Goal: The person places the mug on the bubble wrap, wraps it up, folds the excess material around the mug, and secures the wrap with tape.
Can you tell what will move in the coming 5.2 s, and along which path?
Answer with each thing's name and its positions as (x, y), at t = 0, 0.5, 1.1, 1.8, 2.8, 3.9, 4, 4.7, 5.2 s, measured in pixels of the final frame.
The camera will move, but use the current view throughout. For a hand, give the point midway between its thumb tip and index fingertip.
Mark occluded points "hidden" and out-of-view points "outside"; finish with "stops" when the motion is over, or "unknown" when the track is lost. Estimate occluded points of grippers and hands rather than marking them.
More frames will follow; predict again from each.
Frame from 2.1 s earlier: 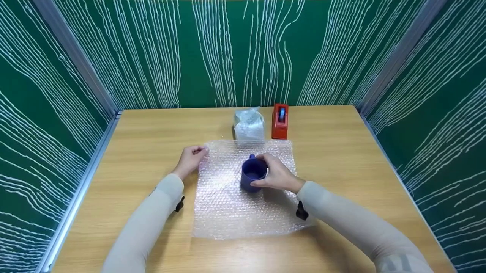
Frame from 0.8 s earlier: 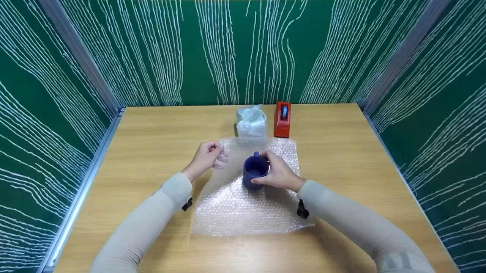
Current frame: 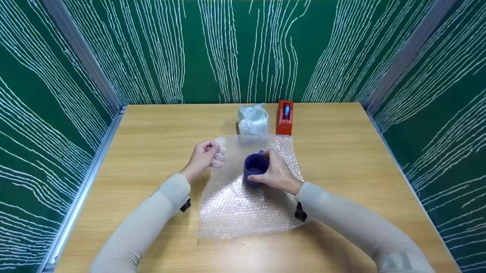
left hand: (229, 147) (235, 147) (255, 157) (263, 165) (262, 158) stops
right hand: (265, 165) (265, 165) (265, 166) (268, 166) (272, 161) (289, 198) (291, 204) (303, 221) (303, 227)

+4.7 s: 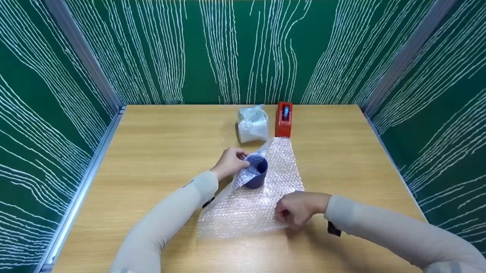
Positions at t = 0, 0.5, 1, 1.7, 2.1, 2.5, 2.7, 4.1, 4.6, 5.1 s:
clear bubble wrap sheet: (254, 193) (255, 193) (254, 192) (251, 183) (249, 185) stops
right hand: (302, 222) (302, 227) (306, 204) (293, 168) (286, 163) (273, 163) (270, 164) (276, 160) stops

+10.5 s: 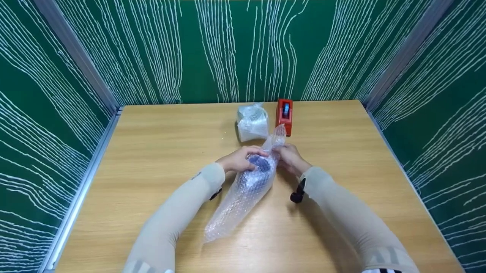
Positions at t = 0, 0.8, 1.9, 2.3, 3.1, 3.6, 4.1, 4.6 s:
dark blue mug: (257, 171) (259, 171) (258, 171) (258, 171) (258, 171) (258, 170) (258, 168) (254, 160)
left hand: (271, 161) (267, 153) (268, 156) (268, 152) (269, 154) (269, 154) (268, 151) (261, 147)
right hand: (282, 145) (281, 150) (276, 156) (276, 159) (273, 159) (277, 157) (273, 156) (266, 146)

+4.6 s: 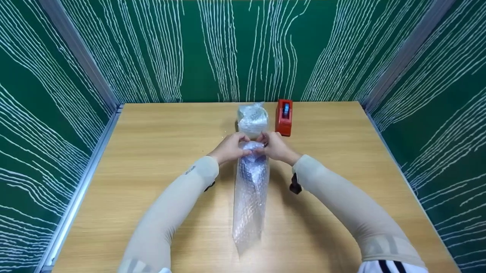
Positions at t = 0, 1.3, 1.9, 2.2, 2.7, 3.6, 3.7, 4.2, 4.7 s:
left hand: (261, 146) (259, 152) (259, 157) (260, 157) (263, 155) (263, 155) (263, 155) (257, 150) (262, 153)
right hand: (266, 146) (268, 151) (267, 163) (267, 161) (267, 157) (265, 159) stops

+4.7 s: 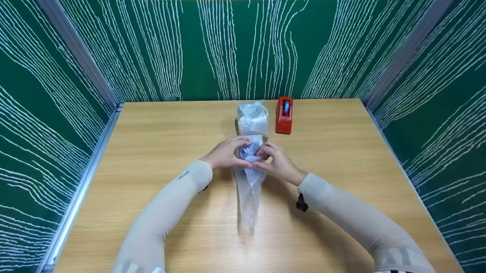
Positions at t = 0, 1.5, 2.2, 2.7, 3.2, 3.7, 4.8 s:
clear bubble wrap sheet: (250, 178) (250, 177) (250, 178) (249, 178) (248, 176) (250, 164) (251, 157)
right hand: (265, 160) (268, 199) (271, 212) (262, 195) (263, 190) (269, 178) (266, 153)

